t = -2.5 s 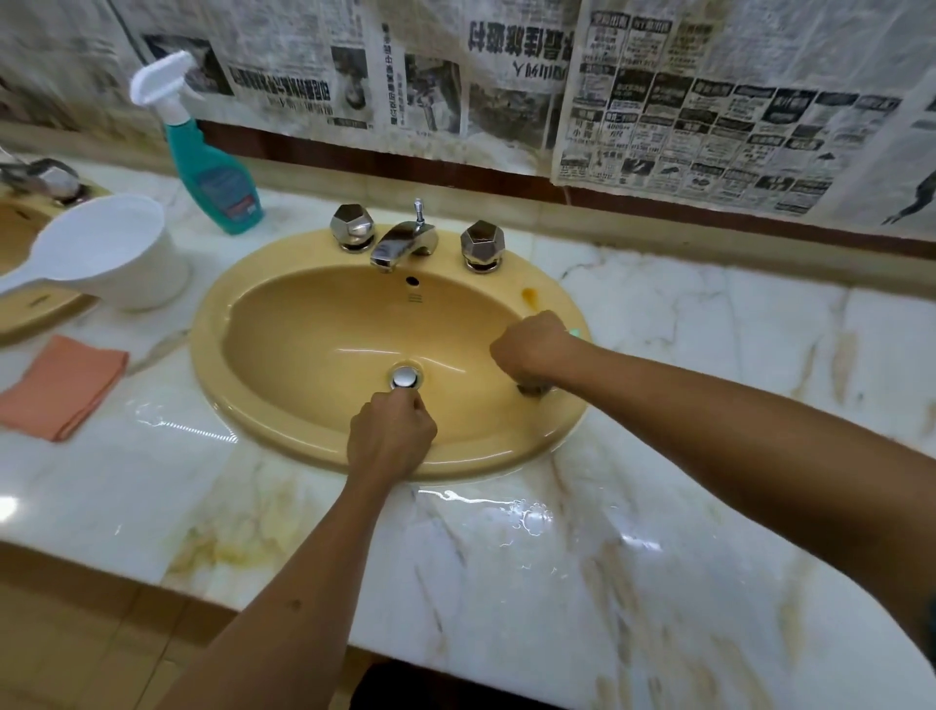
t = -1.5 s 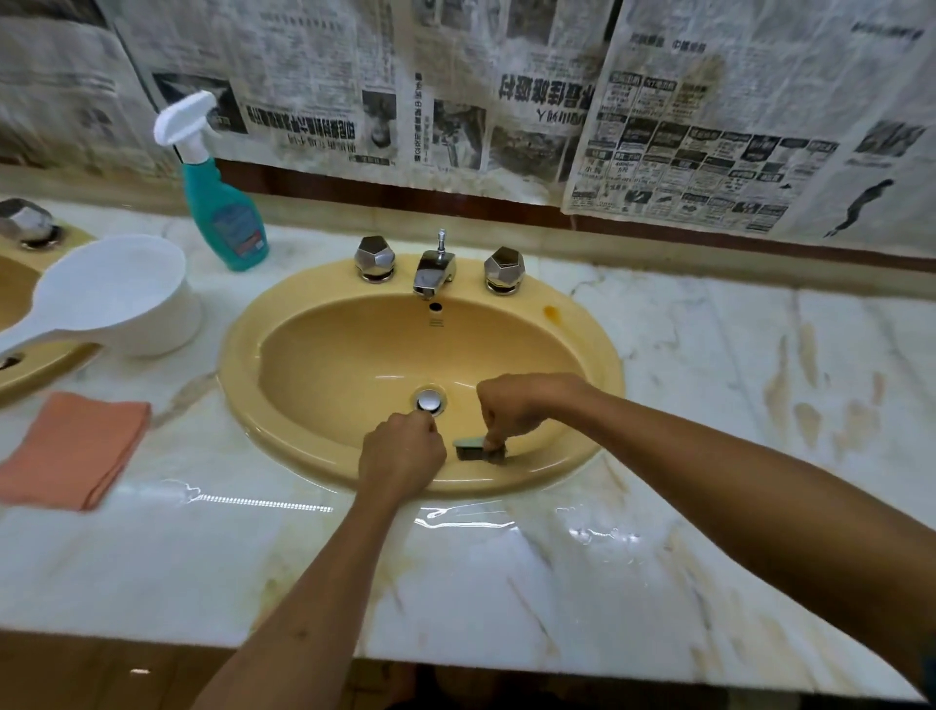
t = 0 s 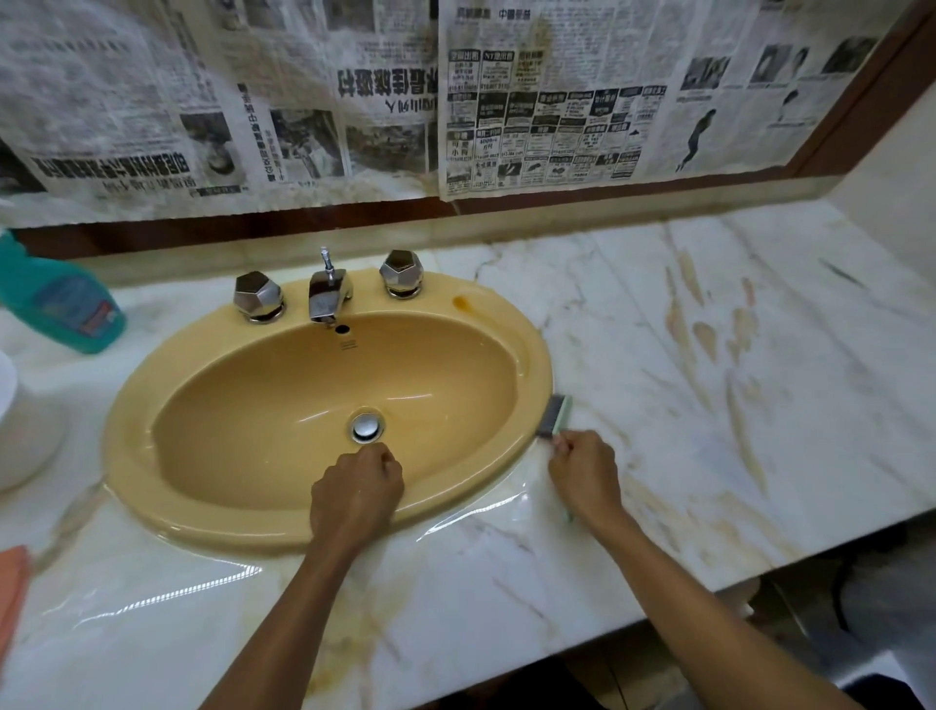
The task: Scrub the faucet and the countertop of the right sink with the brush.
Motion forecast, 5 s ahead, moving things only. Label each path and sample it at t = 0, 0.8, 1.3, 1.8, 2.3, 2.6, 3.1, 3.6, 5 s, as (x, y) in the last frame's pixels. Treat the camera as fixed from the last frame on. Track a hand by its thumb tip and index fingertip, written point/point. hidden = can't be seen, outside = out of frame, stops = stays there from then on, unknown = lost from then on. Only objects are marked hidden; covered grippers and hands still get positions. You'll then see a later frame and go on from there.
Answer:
mint green scrub brush: (557, 425) (571, 361) (553, 372) (555, 351) (555, 332) (569, 394) (533, 339) (511, 309) (444, 288)
left hand: (379, 457)/(385, 464) (490, 412)/(483, 404) (477, 417)/(480, 403) (477, 420)/(486, 407) (504, 389)/(495, 392) (497, 391)/(494, 399) (488, 398)/(495, 405) (465, 366)/(472, 365) (399, 348)/(394, 294)
right hand: (566, 448)/(556, 462) (577, 378)/(576, 386) (575, 359)/(559, 369) (563, 342)/(559, 338) (568, 348)/(572, 362) (600, 410)/(586, 405) (546, 355)/(541, 354) (522, 325)/(520, 328) (439, 296)/(456, 303)

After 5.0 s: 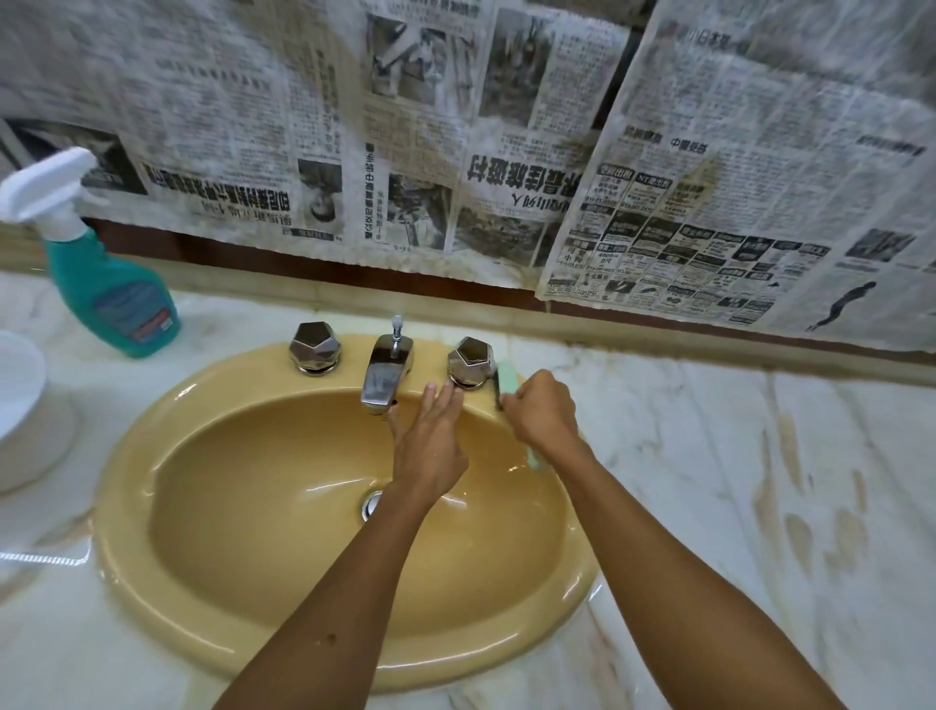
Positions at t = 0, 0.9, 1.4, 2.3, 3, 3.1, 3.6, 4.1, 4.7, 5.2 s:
mint green scrub brush: (510, 389) (533, 421) (530, 386) (567, 393) (590, 425) (614, 467) (619, 565) (609, 514) (546, 411) (504, 408)
right hand: (502, 397)/(518, 410) (537, 436)/(541, 437) (530, 395)/(536, 387) (581, 389)/(602, 391) (598, 434)/(614, 459) (619, 477)/(650, 503) (625, 582)/(618, 568) (620, 532)/(620, 540) (559, 425)/(563, 429) (518, 419)/(526, 427)

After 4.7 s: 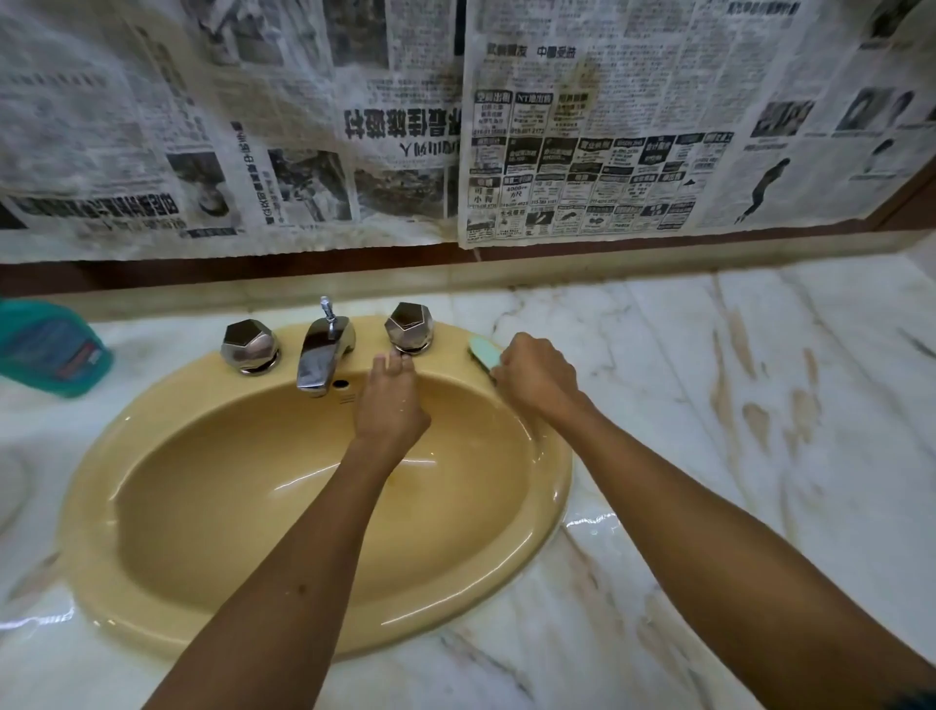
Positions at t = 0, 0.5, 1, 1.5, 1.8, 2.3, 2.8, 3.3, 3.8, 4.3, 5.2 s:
mint green scrub brush: (490, 357) (450, 364) (422, 370) (384, 356) (378, 373) (377, 356) (434, 379) (442, 359) (403, 320) (410, 344) (504, 510)
left hand: (409, 408)/(404, 355) (413, 410)/(401, 351) (368, 406)/(389, 369) (311, 449)/(313, 393) (325, 421)/(324, 360) (311, 420)/(310, 358) (308, 422)/(306, 361) (362, 447)/(351, 375) (389, 419)/(381, 355) (381, 421)/(383, 360) (354, 519)/(362, 473)
right hand: (505, 368)/(510, 370) (466, 372)/(476, 378) (452, 380)/(438, 358) (413, 368)/(399, 357) (353, 349)/(352, 350) (350, 327)/(346, 331) (446, 396)/(446, 365) (452, 374)/(464, 377) (422, 329)/(436, 335) (431, 354)/(410, 326) (521, 512)/(500, 497)

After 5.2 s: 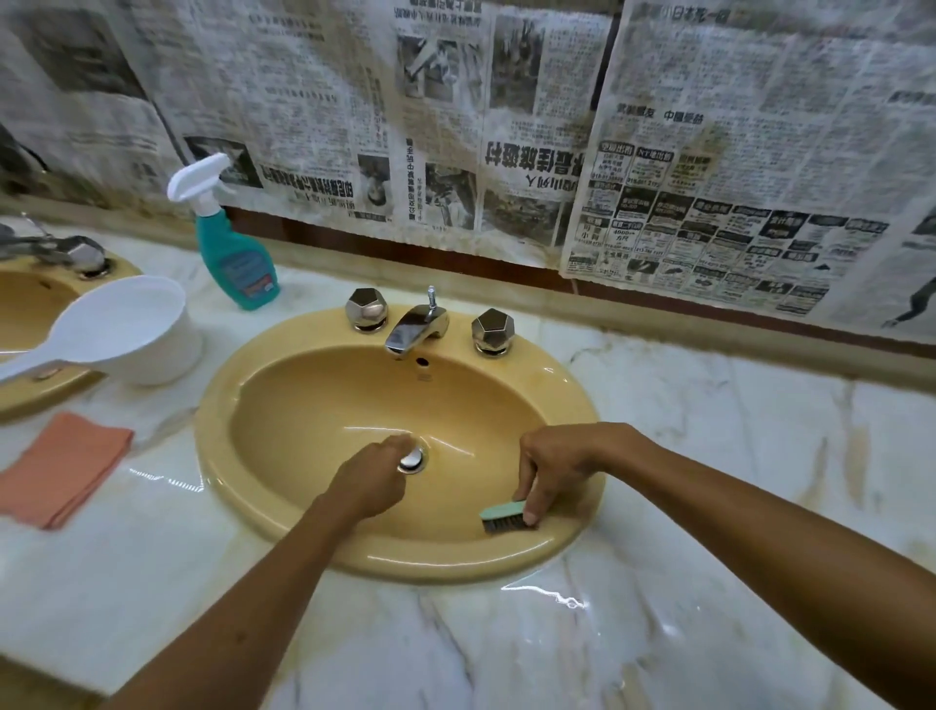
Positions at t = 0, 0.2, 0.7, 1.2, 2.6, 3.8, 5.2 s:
mint green scrub brush: (512, 514) (476, 525) (434, 531) (514, 500) (435, 509) (530, 491) (381, 502)
left hand: (390, 472)/(411, 440) (328, 488)/(346, 455) (325, 483)/(339, 474) (331, 482)/(344, 473) (296, 467)/(316, 452) (295, 468)/(311, 454) (286, 466)/(309, 462)
right hand: (525, 521)/(514, 503) (492, 532)/(490, 521) (446, 524)/(456, 527) (474, 510)/(479, 515) (404, 512)/(389, 508) (488, 507)/(496, 514) (346, 499)/(339, 493)

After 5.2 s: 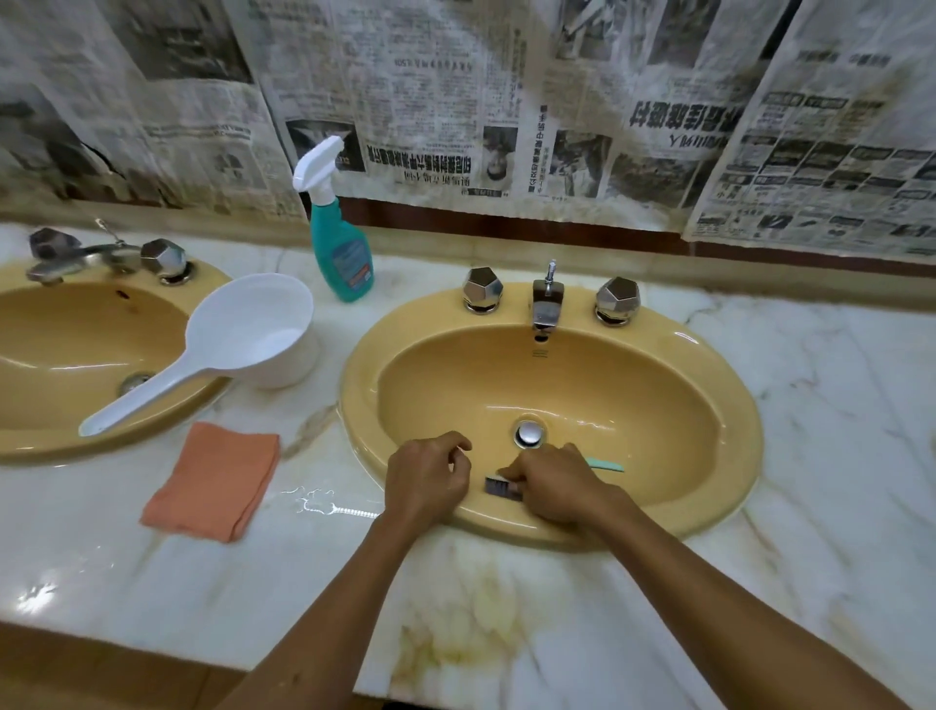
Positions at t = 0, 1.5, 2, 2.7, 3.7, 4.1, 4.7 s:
mint green scrub brush: (548, 477) (385, 406) (403, 438) (432, 454) (504, 479) (519, 481) (649, 471)
left hand: (458, 451)/(469, 447) (354, 418)/(369, 384) (352, 418)/(364, 380) (358, 417)/(367, 385) (359, 416)/(367, 385) (358, 415)/(368, 390) (462, 463)/(458, 436)
right hand: (516, 478)/(498, 473) (388, 400)/(394, 415) (395, 410)/(404, 411) (432, 454)/(444, 450) (487, 477)/(479, 469) (502, 483)/(491, 474) (606, 488)/(603, 473)

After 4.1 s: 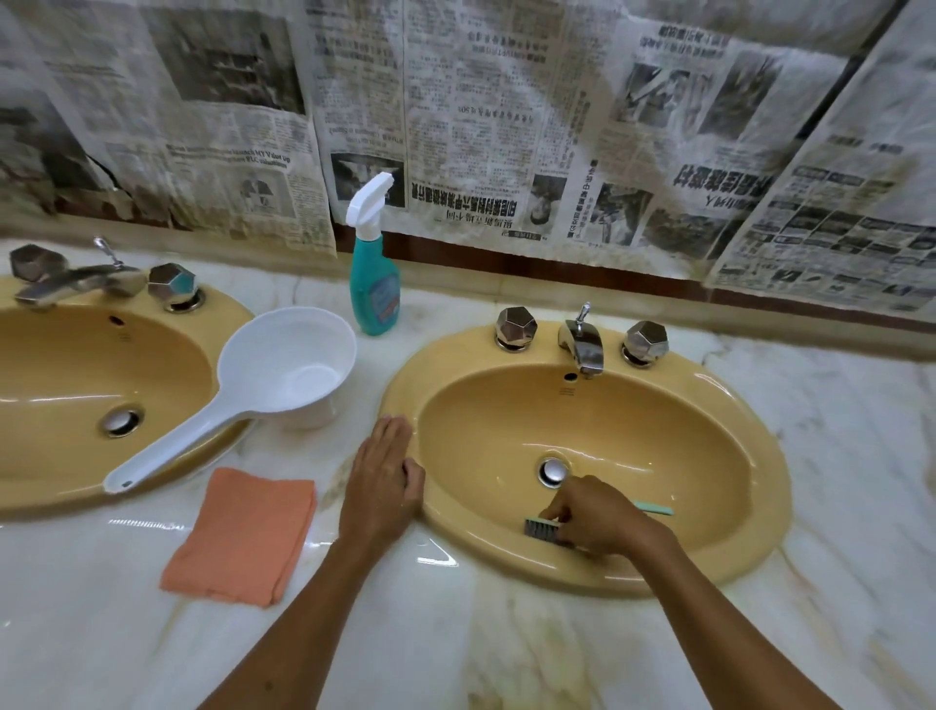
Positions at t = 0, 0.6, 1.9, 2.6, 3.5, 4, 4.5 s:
mint green scrub brush: (570, 526) (694, 512) (700, 483) (667, 496) (616, 488) (629, 529) (674, 533)
left hand: (405, 459)/(407, 431) (513, 508)/(502, 479) (512, 497)/(498, 502) (512, 496)/(504, 506) (513, 497)/(506, 498) stops
right hand: (554, 528)/(539, 518) (655, 531)/(647, 514) (662, 499)/(659, 482) (637, 509)/(641, 496) (597, 495)/(593, 492) (641, 532)/(622, 512) (679, 533)/(665, 527)

